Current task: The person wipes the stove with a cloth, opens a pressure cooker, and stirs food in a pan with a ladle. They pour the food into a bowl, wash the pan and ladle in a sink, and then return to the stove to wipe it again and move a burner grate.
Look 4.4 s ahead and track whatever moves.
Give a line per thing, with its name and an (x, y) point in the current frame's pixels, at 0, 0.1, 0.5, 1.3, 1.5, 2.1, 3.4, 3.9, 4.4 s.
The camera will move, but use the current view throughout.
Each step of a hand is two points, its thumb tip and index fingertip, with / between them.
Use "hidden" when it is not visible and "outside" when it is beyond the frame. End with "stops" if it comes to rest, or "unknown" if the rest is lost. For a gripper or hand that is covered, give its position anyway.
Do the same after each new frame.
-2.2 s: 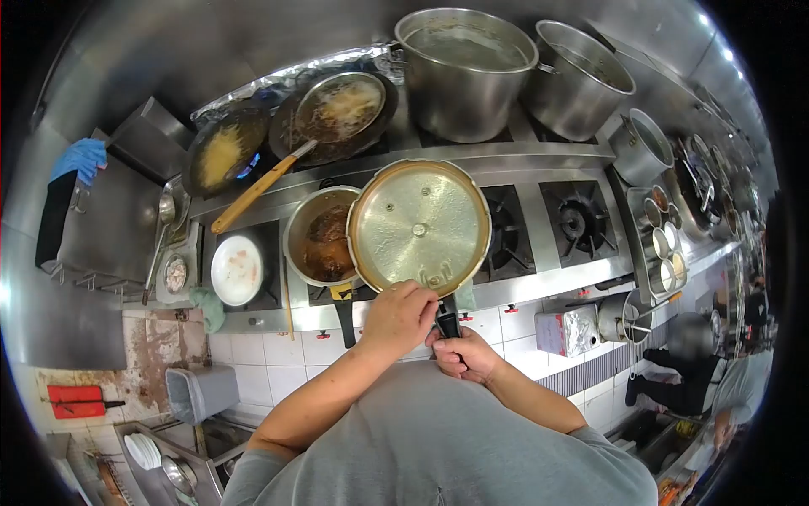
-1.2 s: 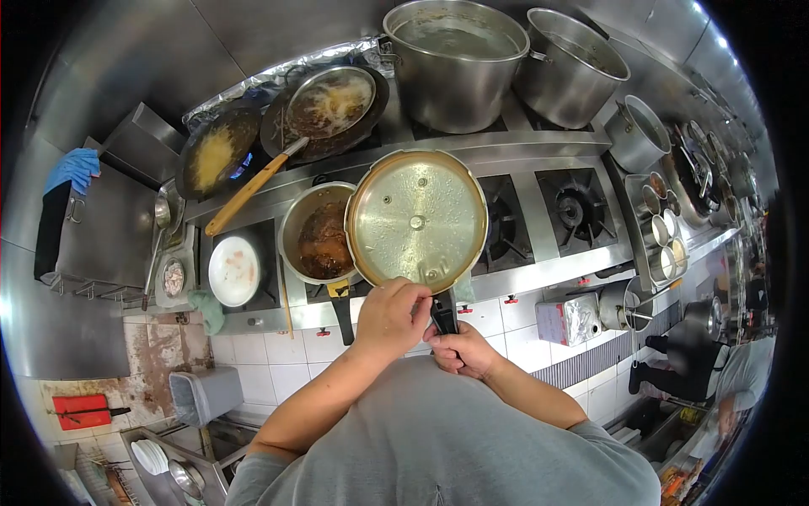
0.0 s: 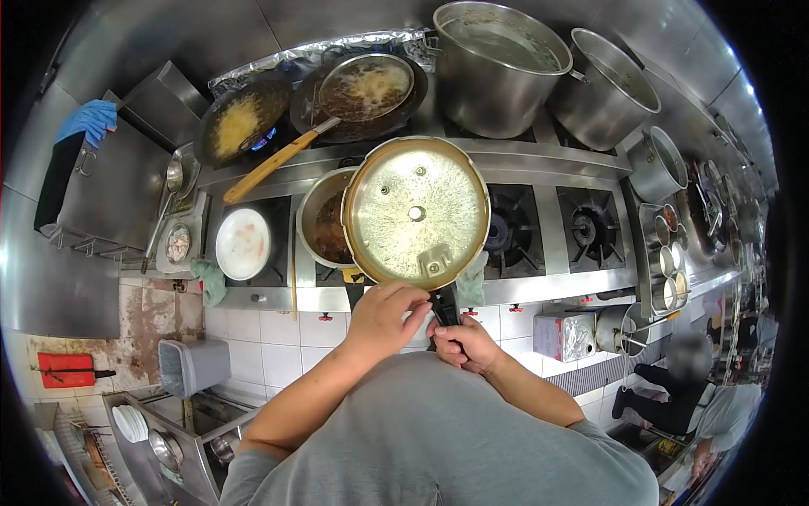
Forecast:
metal pressure cooker lid with black handle: (416, 214) (413, 214) (416, 216) (394, 222) (395, 223) (408, 220) (416, 218) (428, 218) (429, 217)
left hand: (427, 306)/(422, 299) (433, 302)/(429, 295) (434, 307)/(430, 302) (409, 280)/(402, 271) (408, 282)/(400, 276) (428, 314)/(426, 309) (427, 318)/(424, 316) (426, 315)/(417, 314) (408, 314)/(389, 330)
right hand: (439, 329)/(433, 334) (437, 330)/(431, 335) (437, 333)/(432, 337) (430, 341)/(425, 343) (430, 343)/(426, 345) (433, 340)/(430, 340) (435, 337)/(435, 337) stops

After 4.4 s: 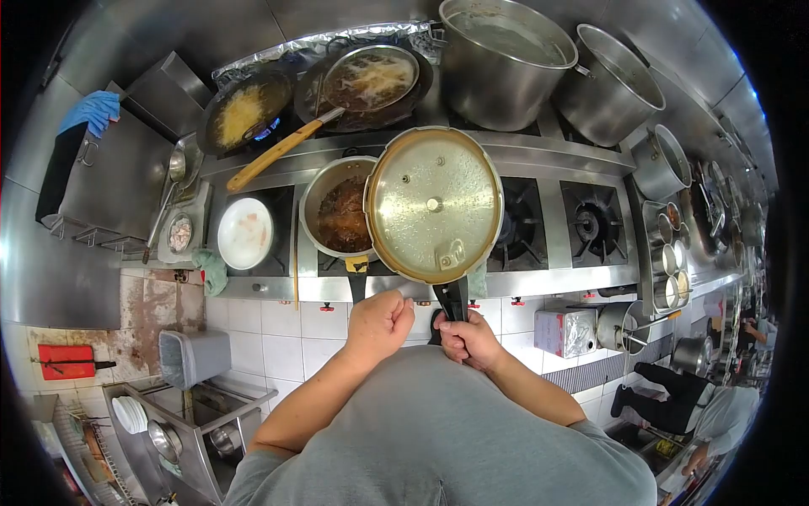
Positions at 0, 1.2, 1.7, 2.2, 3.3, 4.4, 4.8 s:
metal pressure cooker lid with black handle: (434, 205) (377, 218) (400, 202) (464, 179) (411, 157) (375, 229) (381, 225)
left hand: (412, 302)/(391, 318) (352, 311)/(353, 314) (352, 310)/(349, 307) (452, 286)/(455, 275) (399, 277)/(397, 266) (440, 287)/(452, 299) (454, 330)/(464, 330)
right hand: (444, 324)/(441, 326) (437, 306)/(451, 299) (438, 307)/(439, 306) (442, 318)/(445, 323) (463, 287)/(471, 283) (466, 323)/(475, 306) (469, 319)/(477, 304)

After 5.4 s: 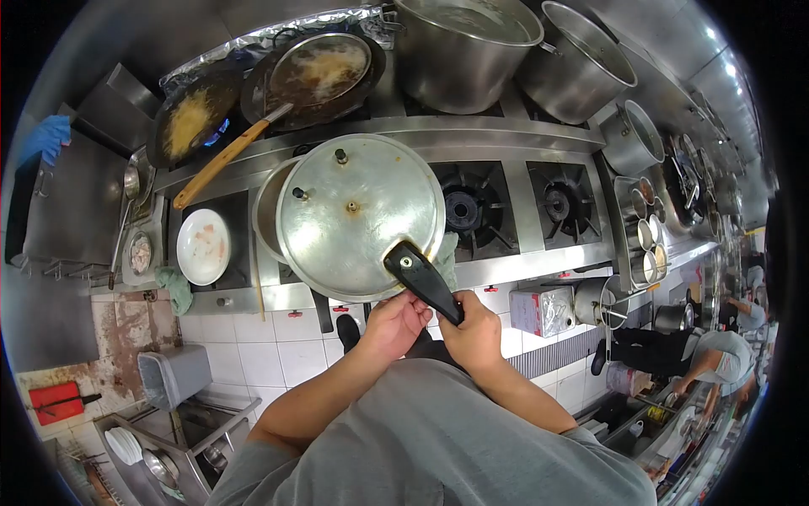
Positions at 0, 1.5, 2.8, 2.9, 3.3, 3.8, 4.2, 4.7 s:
metal pressure cooker lid with black handle: (360, 216) (431, 195) (413, 196) (376, 193) (369, 193) (344, 198) (383, 192) (346, 206)
left hand: (405, 289)/(415, 291) (425, 310)/(429, 301) (403, 294)/(406, 283) (385, 291)/(388, 281) (336, 299)/(340, 299) (368, 279)/(367, 268) (400, 263)/(394, 252) (385, 274)/(384, 265)
right hand: (444, 314)/(455, 299) (436, 339)/(428, 339) (421, 325)/(424, 322) (429, 317)/(436, 312) (441, 310)/(454, 300) (415, 327)/(421, 326) (414, 338)/(416, 340) (414, 333)/(418, 329)

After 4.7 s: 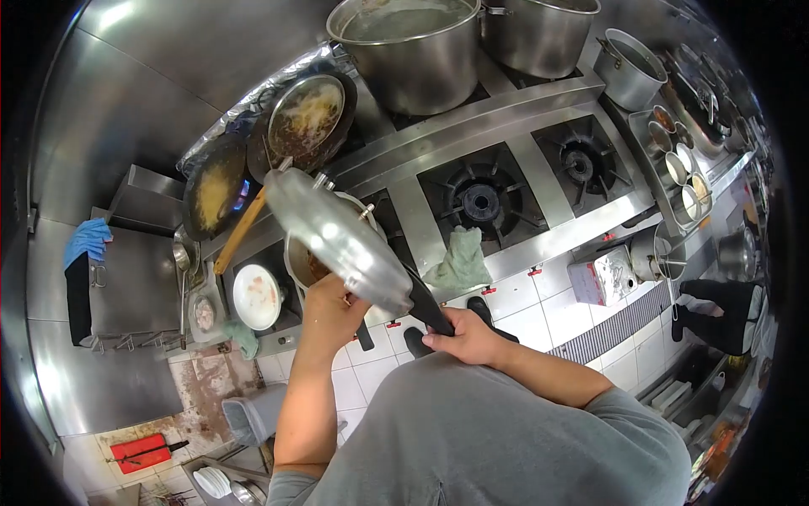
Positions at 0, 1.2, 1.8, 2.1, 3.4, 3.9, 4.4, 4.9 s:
metal pressure cooker lid with black handle: (339, 240) (333, 250) (343, 227) (316, 244) (316, 249) (317, 248) (318, 246) (308, 248)
green cloth: (241, 338) (241, 338) (241, 338) (241, 338) (241, 338) (238, 333) (256, 339) (314, 246)
left hand: (377, 292)/(376, 285) (316, 329)/(315, 320) (354, 349)/(353, 341) (362, 337)/(359, 326) (327, 319)/(335, 316) (247, 348)/(232, 344) (238, 346)/(236, 341) (296, 258)/(288, 242)
right hand: (426, 338)/(432, 334) (425, 331)/(432, 323) (415, 289)/(432, 287) (385, 288)/(404, 279) (360, 285)/(384, 292) (361, 285)/(381, 292) (359, 286)/(380, 294) (355, 287)/(380, 289)

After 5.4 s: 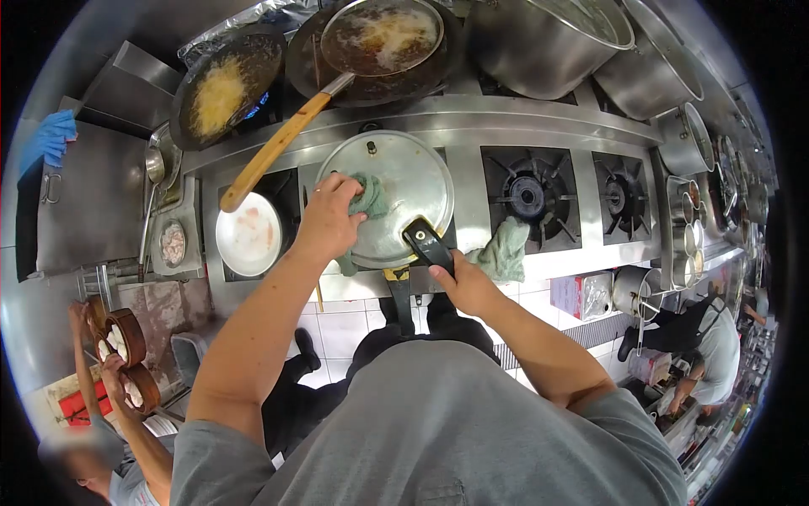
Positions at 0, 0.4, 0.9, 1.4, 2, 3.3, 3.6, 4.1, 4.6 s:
green cloth: (364, 200) (367, 198) (364, 199) (307, 269) (340, 212) (353, 203) (342, 234) (323, 276) (328, 280)
left hand: (361, 217)/(359, 193) (364, 216)/(362, 193) (359, 217)/(358, 194) (285, 280)/(284, 262) (376, 229)/(350, 183) (363, 236)/(353, 189) (303, 255)/(302, 237) (344, 278)/(316, 261) (407, 312)/(400, 290)
right hand: (433, 267)/(451, 259) (431, 270)/(452, 255) (427, 269)/(443, 268) (427, 269)/(443, 273) (426, 269)/(441, 273) (427, 268)/(442, 272) (427, 270)/(441, 273) (427, 268)/(441, 273) (417, 271)/(432, 281)

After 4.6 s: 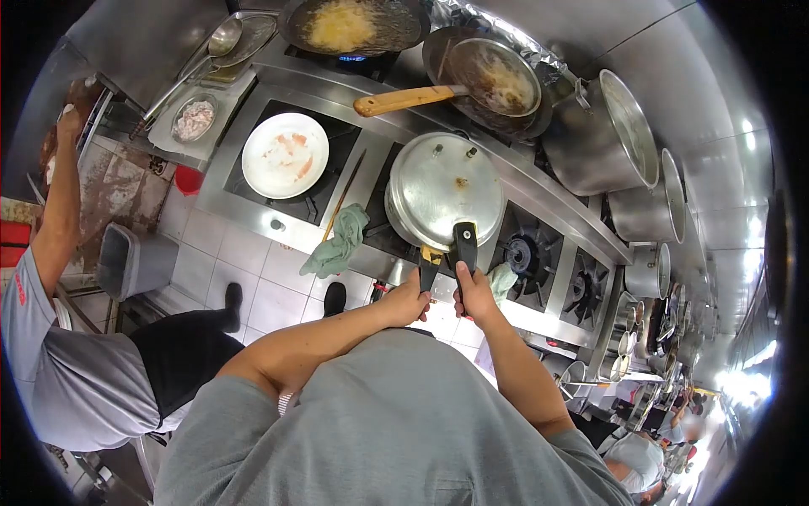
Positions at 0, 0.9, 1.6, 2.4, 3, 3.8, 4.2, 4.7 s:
metal pressure cooker lid with black handle: (446, 191) (447, 192) (445, 191) (448, 190) (450, 193) (458, 220) stops
left hand: (429, 294)/(425, 274) (429, 297)/(421, 280) (432, 300)/(431, 288) (433, 307)/(423, 280) (441, 283)/(441, 291) (367, 282)/(370, 292) (322, 334)/(329, 330) (403, 410)/(405, 391)
right hand: (459, 262)/(459, 277) (458, 262)/(456, 279) (446, 259)/(432, 281) (436, 267)/(427, 275) (469, 318)/(450, 319) (439, 459)/(438, 460) outside outside

